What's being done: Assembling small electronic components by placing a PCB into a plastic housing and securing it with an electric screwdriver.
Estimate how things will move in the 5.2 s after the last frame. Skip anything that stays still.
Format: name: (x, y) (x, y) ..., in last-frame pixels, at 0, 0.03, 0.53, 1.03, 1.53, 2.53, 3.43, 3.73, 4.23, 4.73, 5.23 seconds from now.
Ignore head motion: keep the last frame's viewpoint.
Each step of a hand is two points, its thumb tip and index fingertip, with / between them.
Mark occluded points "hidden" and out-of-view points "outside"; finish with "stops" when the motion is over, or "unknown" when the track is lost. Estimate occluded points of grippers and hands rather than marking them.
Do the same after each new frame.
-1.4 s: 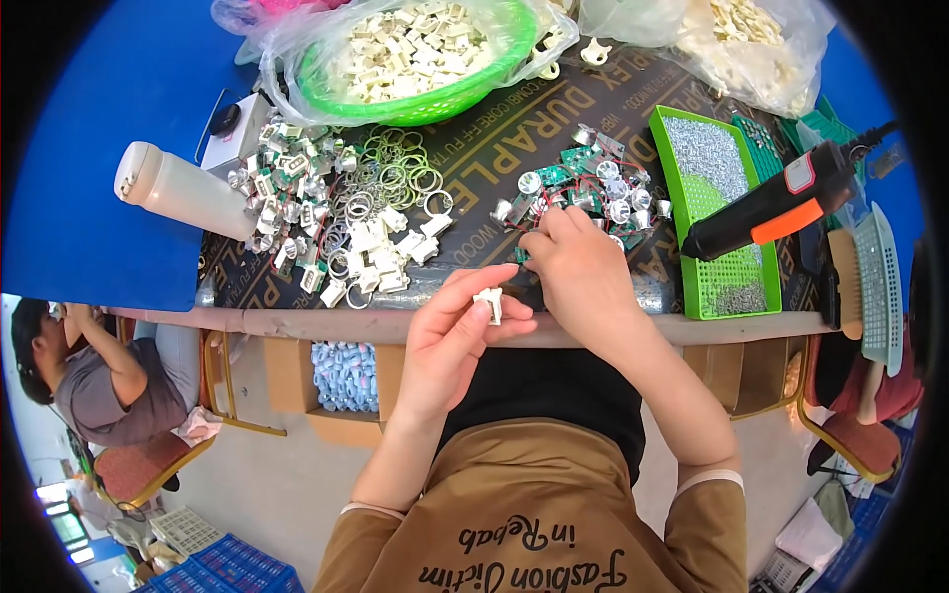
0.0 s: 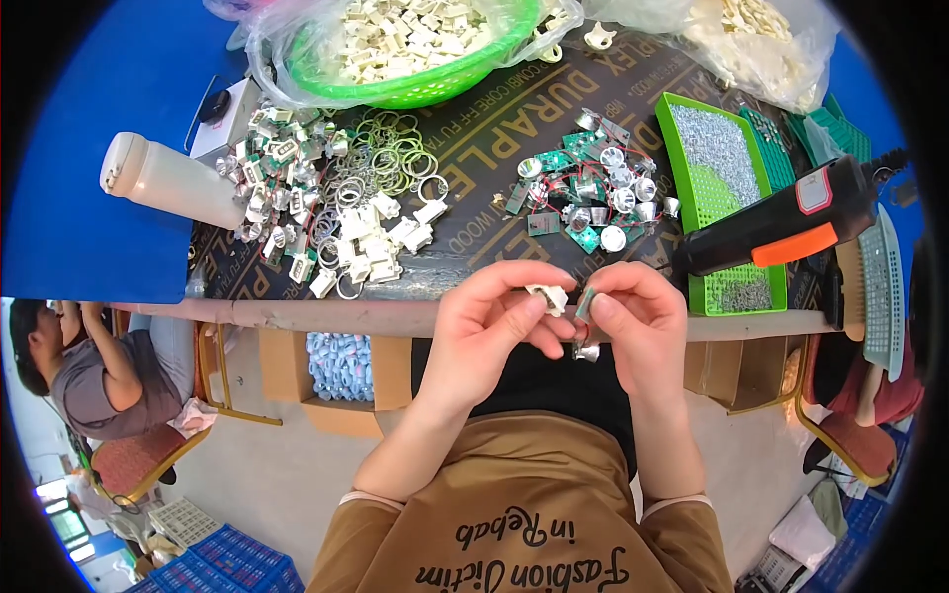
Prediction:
white plastic housing: (550, 298) (547, 295) (539, 303) (542, 311) (539, 293) (534, 298) (538, 299) (539, 299) (560, 290) (554, 273) (557, 269)
green circuit board with wired LED reflector: (584, 304) (584, 303) (580, 308) (552, 317) (544, 306) (550, 310) (554, 312) (553, 310) (568, 299) (562, 286) (559, 279)
left hand: (542, 306)/(554, 266) (542, 307)/(554, 270) (540, 317)/(548, 278) (540, 321)/(546, 282) (543, 322)/(516, 251) (543, 309)/(494, 250) (547, 313)/(494, 252) (546, 313)/(492, 252) (571, 314)/(543, 250) (571, 292)/(576, 265) (567, 289)/(577, 266)
right hand: (600, 301)/(598, 287) (596, 300)/(593, 284) (591, 304)/(599, 278) (565, 335)/(580, 305) (555, 327)/(575, 304) (553, 336)/(552, 275) (559, 337)/(557, 275) (561, 335)/(556, 274) (584, 313)/(603, 274) (604, 322)/(621, 291) (603, 308)/(612, 305)

